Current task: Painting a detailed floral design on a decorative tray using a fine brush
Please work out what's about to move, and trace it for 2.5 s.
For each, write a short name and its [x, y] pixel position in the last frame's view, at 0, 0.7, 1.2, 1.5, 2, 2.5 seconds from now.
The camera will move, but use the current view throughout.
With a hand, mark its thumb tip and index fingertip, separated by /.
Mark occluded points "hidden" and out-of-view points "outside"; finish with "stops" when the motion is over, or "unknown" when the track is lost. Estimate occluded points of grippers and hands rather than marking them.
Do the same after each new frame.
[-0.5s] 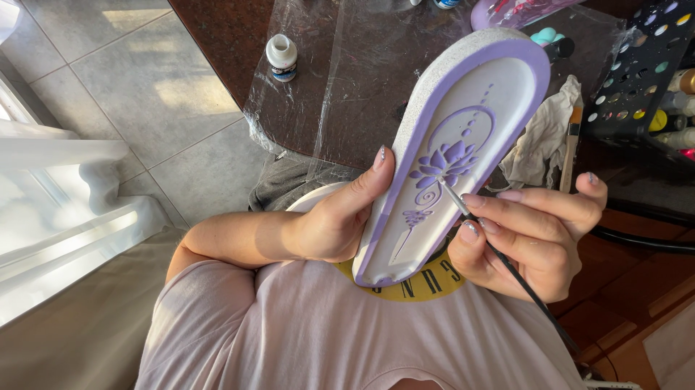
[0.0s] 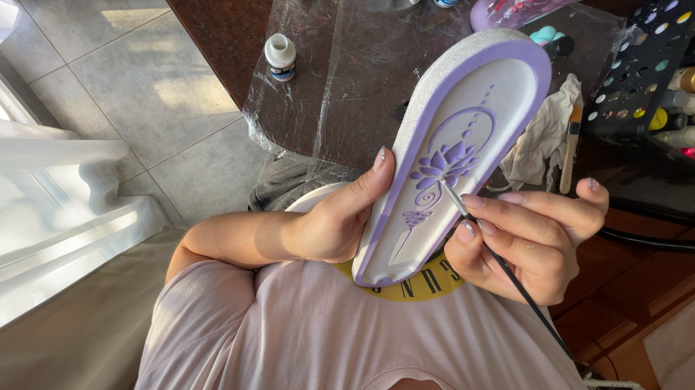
right hand: [475, 226]/[486, 232] [473, 228]/[484, 234] [469, 230]/[479, 236] [465, 233]/[475, 239] stops

